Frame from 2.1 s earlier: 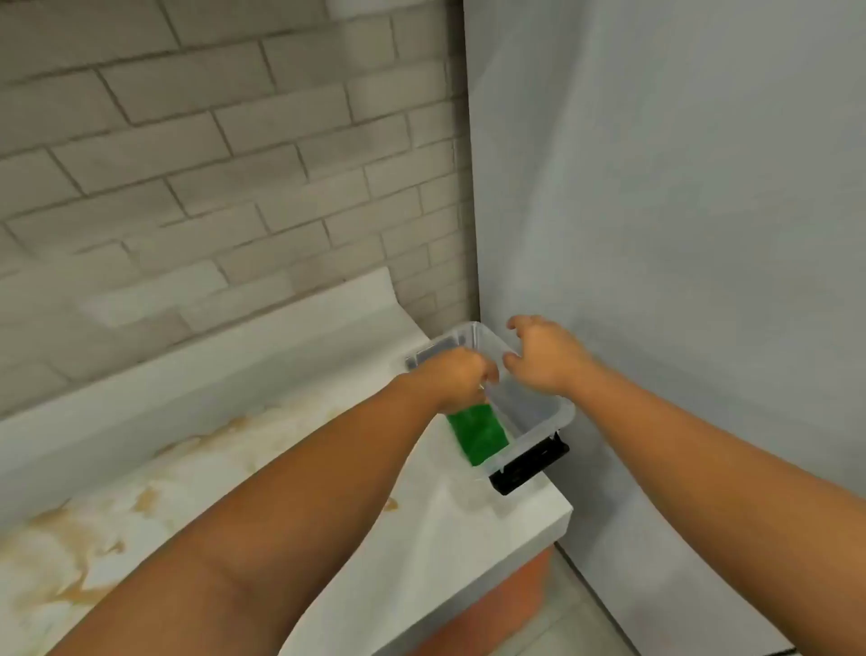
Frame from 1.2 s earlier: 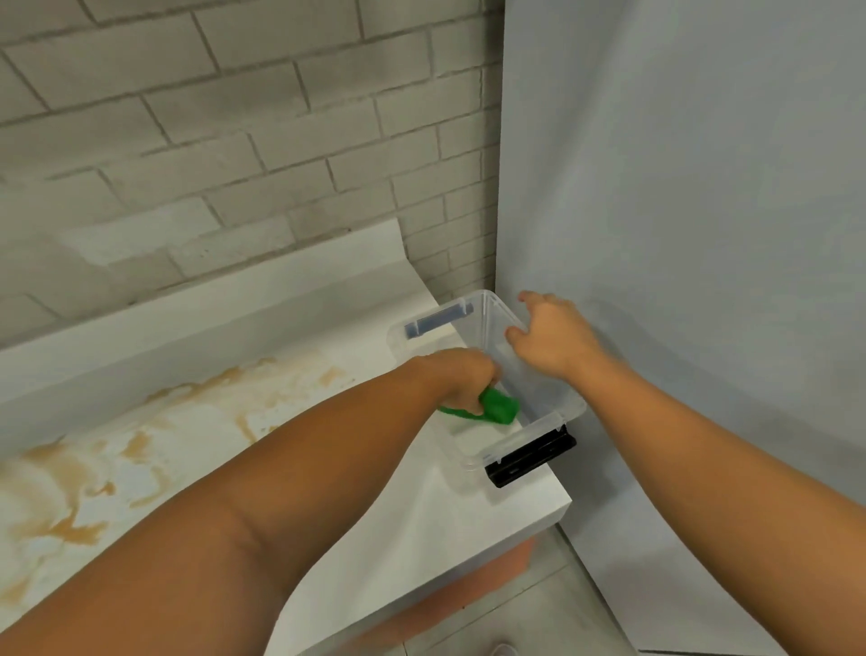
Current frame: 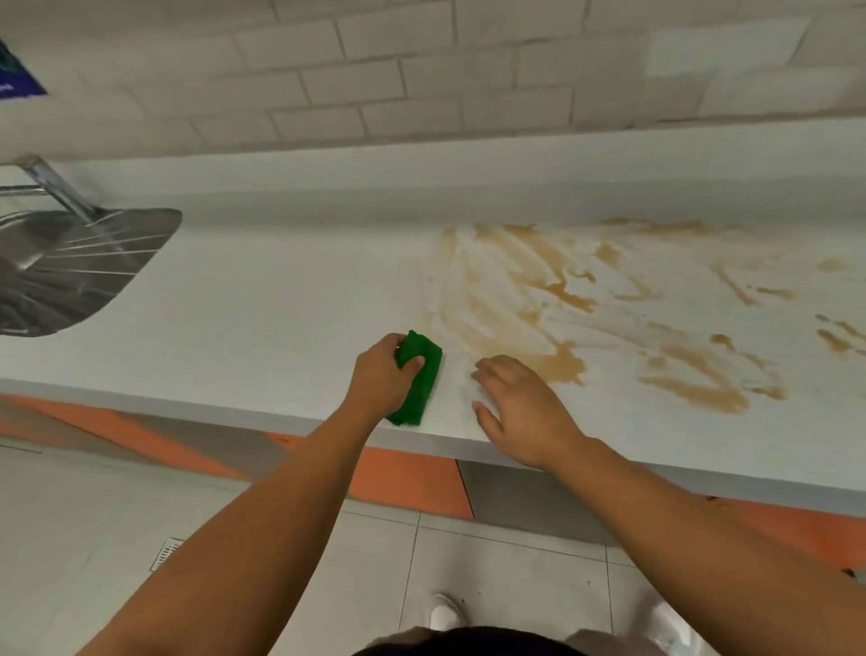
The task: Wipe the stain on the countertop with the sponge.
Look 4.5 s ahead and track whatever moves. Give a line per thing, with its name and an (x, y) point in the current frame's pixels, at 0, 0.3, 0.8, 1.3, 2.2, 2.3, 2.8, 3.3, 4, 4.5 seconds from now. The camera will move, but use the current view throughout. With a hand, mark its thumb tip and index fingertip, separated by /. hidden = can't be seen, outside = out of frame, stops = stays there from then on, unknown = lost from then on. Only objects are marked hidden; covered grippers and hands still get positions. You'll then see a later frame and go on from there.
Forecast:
green sponge: (414, 377) (416, 380) (423, 357) (422, 370) (408, 349) (429, 356) (444, 338) (426, 362) (414, 297) (418, 287)
left hand: (418, 356)/(405, 339) (419, 381)/(417, 359) (435, 372)/(436, 339) (436, 395)/(439, 354) (432, 363)/(424, 328) (451, 374)/(446, 336) (467, 352)/(460, 320) (381, 311)/(384, 296) (329, 299)/(336, 282) (329, 299)/(337, 283)
right hand: (478, 405)/(478, 377) (467, 428)/(470, 389) (464, 431)/(472, 385) (464, 433)/(470, 383) (464, 431)/(469, 381) (464, 433)/(469, 383) (472, 407)/(473, 392) (430, 368)/(435, 349) (402, 305)/(415, 278) (406, 294)/(422, 269)

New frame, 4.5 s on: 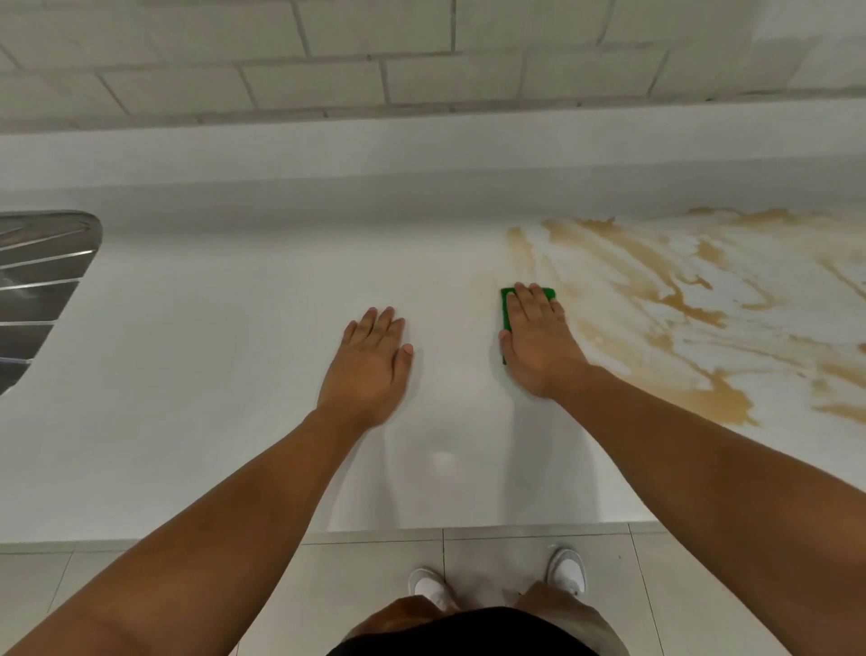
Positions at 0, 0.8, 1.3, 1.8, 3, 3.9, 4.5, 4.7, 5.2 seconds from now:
green sponge: (528, 319) (472, 351) (512, 306) (503, 273) (448, 295) (427, 266) (393, 265) (379, 264) (429, 241)
left hand: (404, 345)/(398, 316) (402, 343)/(397, 318) (421, 301)/(410, 271) (417, 298)/(404, 269) (399, 282)/(389, 257) (366, 289)/(353, 265) (409, 264)/(410, 246) (393, 272)/(392, 240) (445, 251)/(441, 224)
right hand: (505, 327)/(513, 290) (456, 375)/(454, 329) (504, 301)/(504, 268) (483, 277)/(489, 248) (438, 299)/(431, 269) (417, 267)/(413, 239) (445, 260)/(432, 233) (472, 268)/(462, 249) (536, 297)/(531, 274)

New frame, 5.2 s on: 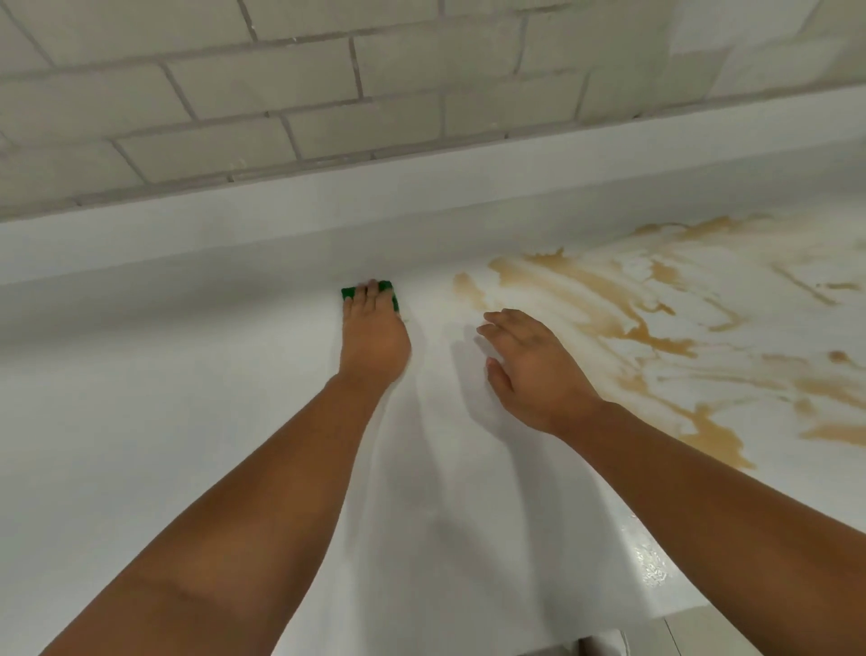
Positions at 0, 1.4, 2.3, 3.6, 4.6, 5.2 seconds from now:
green sponge: (368, 306) (615, 498) (706, 511) (721, 468) (768, 472) (788, 443)
left hand: (387, 315)/(379, 283) (634, 523)/(619, 466) (764, 546)/(707, 471) (795, 492)/(718, 425) (665, 445)/(619, 414) (589, 460)/(532, 420)
right hand: (494, 360)/(485, 331) (825, 532)/(777, 481) (843, 547)/(784, 475) (862, 540)/(821, 466) (766, 469)/(739, 414) (777, 460)/(756, 400)

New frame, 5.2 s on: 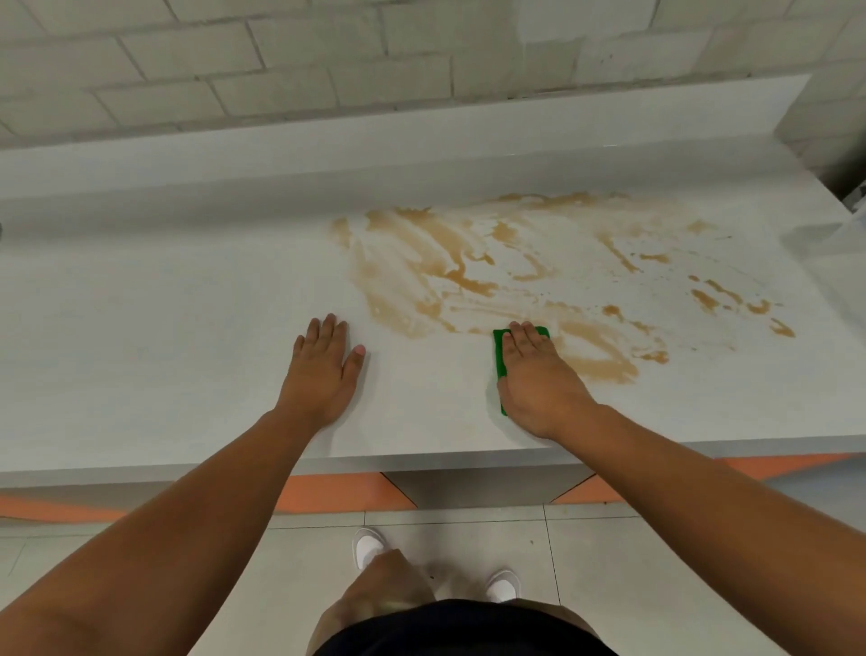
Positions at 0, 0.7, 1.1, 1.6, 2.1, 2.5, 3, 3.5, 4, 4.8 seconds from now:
green sponge: (521, 363) (524, 354) (523, 376) (499, 400) (394, 383) (420, 350) (407, 314) (388, 302) (387, 298) (381, 289)
left hand: (356, 349)/(338, 322) (356, 347)/(339, 320) (357, 348)/(338, 321) (344, 342)/(337, 323) (290, 308)/(293, 291) (283, 293)/(283, 272) (291, 286)/(291, 265) stops
right hand: (503, 371)/(510, 328) (512, 358)/(511, 321) (511, 378)/(509, 341) (482, 401)/(484, 358) (379, 383)/(386, 343) (407, 350)/(423, 325) (397, 313)/(403, 287) (377, 303)/(385, 270) (376, 304)/(385, 276) (370, 293)/(378, 265)

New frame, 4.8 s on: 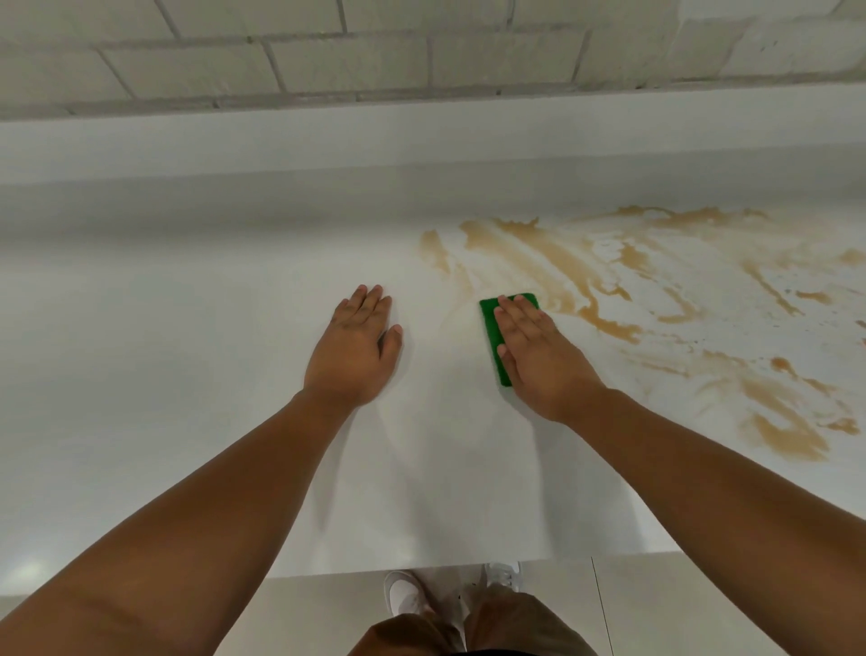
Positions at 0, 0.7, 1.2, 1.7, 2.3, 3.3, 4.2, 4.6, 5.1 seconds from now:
green sponge: (511, 335) (482, 300) (467, 344) (432, 321) (435, 232) (438, 268) (455, 320) (486, 313) (444, 267)
left hand: (391, 325)/(383, 295) (392, 326)/(384, 297) (428, 323)/(429, 323) (430, 332)/(428, 283) (435, 237)/(440, 217) (443, 284)/(450, 254) (460, 349)/(475, 307) (486, 337)/(504, 303) (454, 297)/(462, 263)
right hand: (503, 342)/(501, 303) (476, 315)/(463, 276) (509, 337)/(493, 313) (523, 332)/(508, 313) (514, 332)/(512, 305) (512, 381)/(524, 335) stops

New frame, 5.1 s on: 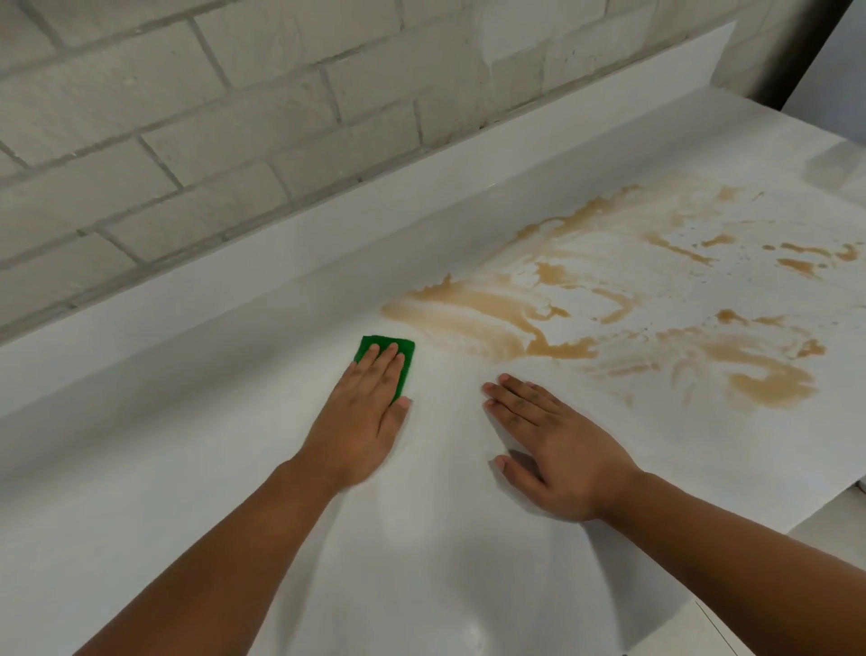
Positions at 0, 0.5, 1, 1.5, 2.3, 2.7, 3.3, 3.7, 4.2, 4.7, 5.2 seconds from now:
green sponge: (379, 368) (378, 309) (391, 309) (410, 345) (452, 326) (479, 380) (502, 412) (579, 428) (585, 451) (530, 452) (534, 495)
left hand: (402, 396)/(396, 353) (404, 319)/(389, 286) (421, 322)/(406, 289) (427, 369)/(427, 329) (486, 342)/(464, 306) (494, 410)/(492, 362) (526, 442)/(512, 390) (619, 463)/(587, 404) (636, 485)/(581, 422) (585, 455)/(516, 415) (578, 521)/(523, 462)
right hand: (498, 454)/(488, 394) (497, 453)/(487, 393) (497, 455)/(491, 392) (500, 455)/(492, 393) (543, 465)/(533, 416) (633, 492)/(612, 417) (689, 496)/(649, 424) (696, 498)/(651, 425) stops

